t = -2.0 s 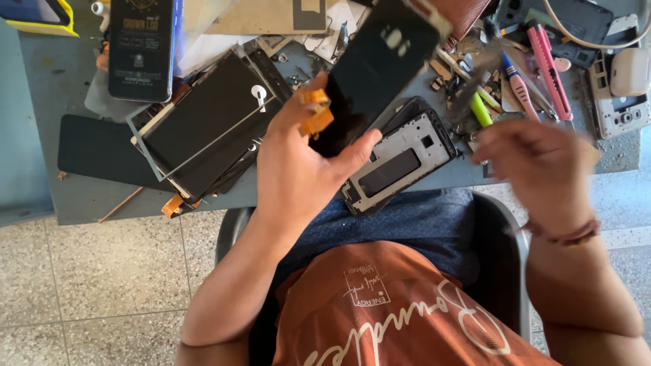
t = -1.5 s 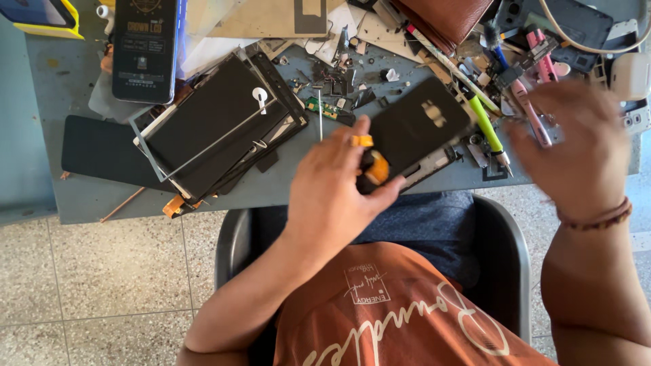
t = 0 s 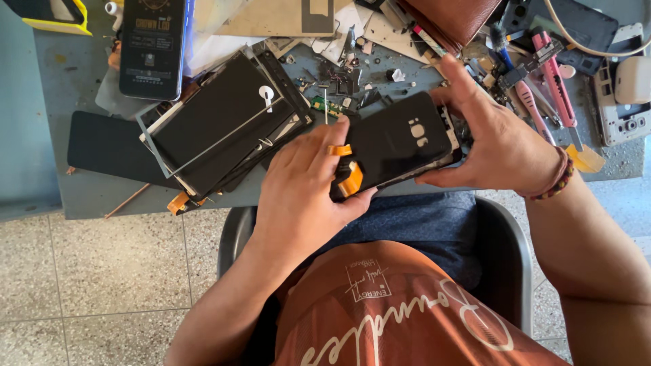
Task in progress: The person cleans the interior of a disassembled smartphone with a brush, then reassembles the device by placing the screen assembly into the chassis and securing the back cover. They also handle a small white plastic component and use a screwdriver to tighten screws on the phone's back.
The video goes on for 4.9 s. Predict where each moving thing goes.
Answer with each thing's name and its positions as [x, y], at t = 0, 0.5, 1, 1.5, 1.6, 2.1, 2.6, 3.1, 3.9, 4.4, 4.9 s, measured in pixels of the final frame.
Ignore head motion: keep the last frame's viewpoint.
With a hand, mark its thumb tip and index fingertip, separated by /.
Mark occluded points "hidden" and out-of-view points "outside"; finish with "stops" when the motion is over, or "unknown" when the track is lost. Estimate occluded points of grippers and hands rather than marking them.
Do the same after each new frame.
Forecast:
black glass phone back cover: [395, 142] [395, 131] [383, 122] [362, 130] [335, 112] [241, 84] [235, 97] stops
phone screen with orange flex cable: [390, 148] [390, 138] [379, 131] [357, 135] [329, 120] [239, 92] [229, 106] stops
grey metal phone midframe: [412, 168] [420, 158] [402, 152] [437, 112] [438, 109] [467, 102] [523, 91] [532, 93] [557, 81] [445, 275] [436, 201]
blue phone housing: [381, 175] [381, 175] [381, 175] [381, 175] [381, 175] [381, 175] [381, 175] [381, 175] [396, 126] [398, 137] [386, 166]
left hand: [366, 192]/[342, 120] [366, 186]/[345, 116] [358, 181]/[335, 100] [338, 184]/[319, 110] [314, 171]/[288, 103] [251, 131]/[205, 74] [266, 134]/[141, 69] [381, 211]/[379, 158] [350, 173]/[357, 140] [359, 179]/[362, 142] [362, 147]/[367, 132]
right hand: [428, 184]/[451, 60] [420, 177]/[456, 42] [452, 134]/[434, 76] [512, 109]/[490, 84] [523, 107]/[503, 83] [558, 103]/[527, 74] [605, 101]/[586, 80] [602, 114]/[589, 85] [609, 109]/[612, 86] [455, 200]/[438, 197] [448, 213]/[451, 164]

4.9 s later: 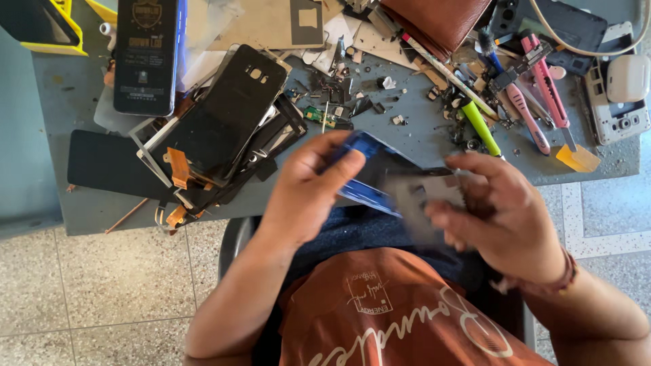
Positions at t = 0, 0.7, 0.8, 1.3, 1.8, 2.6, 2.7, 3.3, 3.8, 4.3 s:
grey metal phone midframe: [432, 205] [442, 176] [449, 179] [475, 140] [447, 206] [422, 204] [422, 205] [420, 193] [420, 181] [417, 188]
blue phone housing: [378, 175] [393, 184] [391, 185] [389, 137] [388, 181] [414, 198] [415, 198] [411, 184] [413, 162] [412, 172]
left hand: [357, 153]/[363, 139] [353, 137]/[389, 147] [350, 134]/[383, 140] [314, 141]/[331, 114] [350, 147]/[376, 131] [393, 174]/[407, 142] [396, 179]/[408, 143] [392, 174]/[400, 134] [367, 176]/[382, 136] [365, 178]/[379, 158]
right hand: [445, 216]/[447, 168] [463, 154]/[465, 131] [480, 154]/[476, 131] [524, 136]/[516, 133] [478, 169]/[473, 140] [428, 176]/[427, 159] [429, 175]/[428, 160] [404, 224]/[413, 149] [467, 170]/[463, 150] [476, 178]/[480, 164]

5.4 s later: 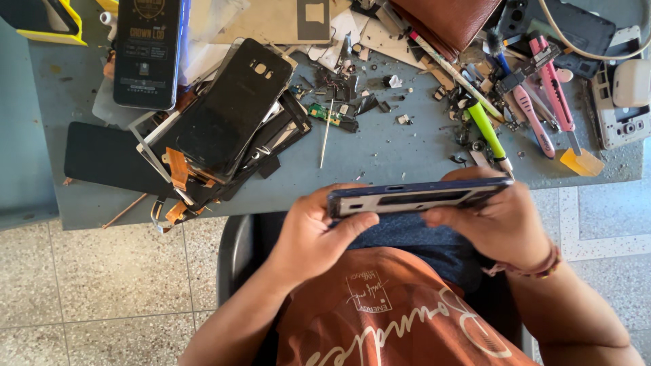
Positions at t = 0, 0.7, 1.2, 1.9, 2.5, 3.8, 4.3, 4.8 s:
black glass phone back cover: [231, 108] [231, 108] [231, 108] [239, 88] [235, 85] [426, 166] [466, 156] [450, 161]
phone screen with orange flex cable: [225, 117] [225, 117] [225, 117] [225, 117] [225, 117] [225, 117] [225, 117] [234, 95]
grey metal phone midframe: [417, 200] [425, 255] [434, 259] [425, 255] [420, 236] [397, 135] [432, 139] [418, 143]
blue phone housing: [417, 189] [427, 252] [437, 257] [428, 253] [430, 229] hidden hidden hidden
left hand: [370, 219]/[373, 201] [381, 257]/[387, 230] [285, 132]/[232, 69] [254, 138]/[197, 62] [245, 127]/[192, 50] [428, 236]/[387, 163] [276, 131]/[223, 61] [248, 142]/[194, 67]
right hand: [434, 212]/[439, 191] [490, 264]/[401, 235] [483, 287]/[397, 231] [471, 289]/[387, 228] [465, 263]/[387, 210] [417, 214]/[421, 172] [458, 193]/[450, 151] [445, 196]/[439, 152]

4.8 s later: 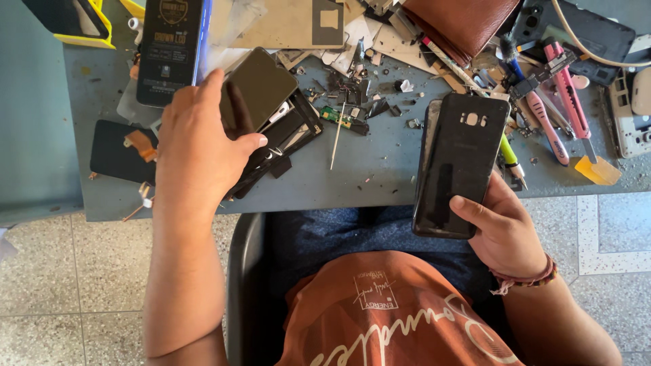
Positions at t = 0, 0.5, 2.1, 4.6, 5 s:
phone screen with orange flex cable: [249, 97] [270, 83] [400, 164] [389, 172] [389, 172]
dark blue-grey phone back panel: [580, 38] [580, 38] [580, 38] [596, 20] [596, 46]
left hand: [261, 142]/[213, 70] [289, 144]/[234, 54] [384, 204]/[398, 126] [262, 158]/[271, 137] [280, 130]/[265, 113]
right hand: [455, 201]/[450, 157] [446, 201]/[445, 156] [476, 194]/[472, 164] [577, 40]/[588, 11] [487, 113]/[499, 92]

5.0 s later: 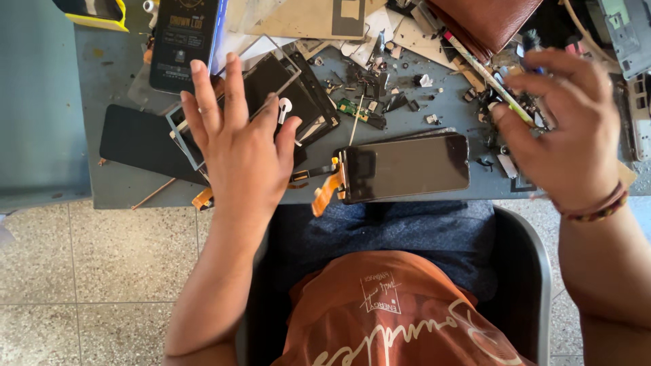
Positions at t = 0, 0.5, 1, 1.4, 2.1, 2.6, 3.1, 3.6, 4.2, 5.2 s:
white earbud: [284, 108] [354, 152] [442, 238] [446, 235] [409, 263] [421, 261] [426, 238] [431, 214] [436, 218] [436, 191]
left hand: [291, 122]/[277, 104] [344, 165]/[344, 151] [421, 233]/[438, 241] [430, 257]/[431, 225] [405, 264]/[410, 254] [413, 264]/[420, 256] [416, 253]/[434, 240] [425, 233]/[436, 204] [426, 236]/[439, 210] [431, 217]/[444, 205]
right hand: [502, 111]/[516, 91] [487, 156]/[496, 141] [428, 245]/[435, 222] [443, 248]/[442, 216] [415, 226]/[415, 188] [426, 223]/[427, 210] [517, 171]/[525, 165] [530, 173]/[538, 170] [511, 175]/[519, 169] [501, 181]/[500, 178]

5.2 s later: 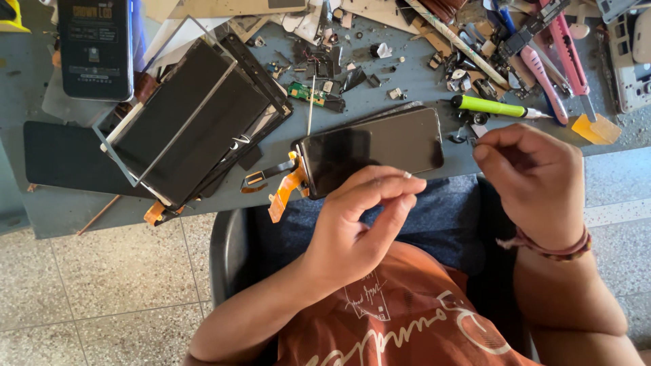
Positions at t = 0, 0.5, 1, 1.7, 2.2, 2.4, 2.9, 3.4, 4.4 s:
white earbud: [407, 176] [407, 175] [391, 171] [394, 178] [397, 183] [400, 189] [403, 199] [403, 202] [402, 210]
tiny dark electronic component: [475, 145] [431, 185] [404, 188] [407, 181] [418, 197] [426, 202] [429, 215] [426, 218] [424, 221]
tiny metallic component: hidden hidden hidden hidden [451, 191] [443, 199] [438, 210] [433, 217] [432, 221]
left hand: [408, 200]/[420, 186] [426, 206]/[425, 180] [400, 200]/[402, 186] [398, 191]/[406, 179] [405, 217]/[407, 202] [409, 220]/[412, 205] [410, 233]/[415, 218] [413, 235]/[417, 220] [414, 239]/[415, 225]
right hand: [481, 149]/[481, 146] [442, 187]/[430, 185] [434, 77]/[440, 60] [444, 77]/[444, 72] [455, 203]/[471, 192] [445, 212]/[465, 198] [441, 221]/[468, 203] [440, 228]/[468, 203] [441, 231]/[486, 210]

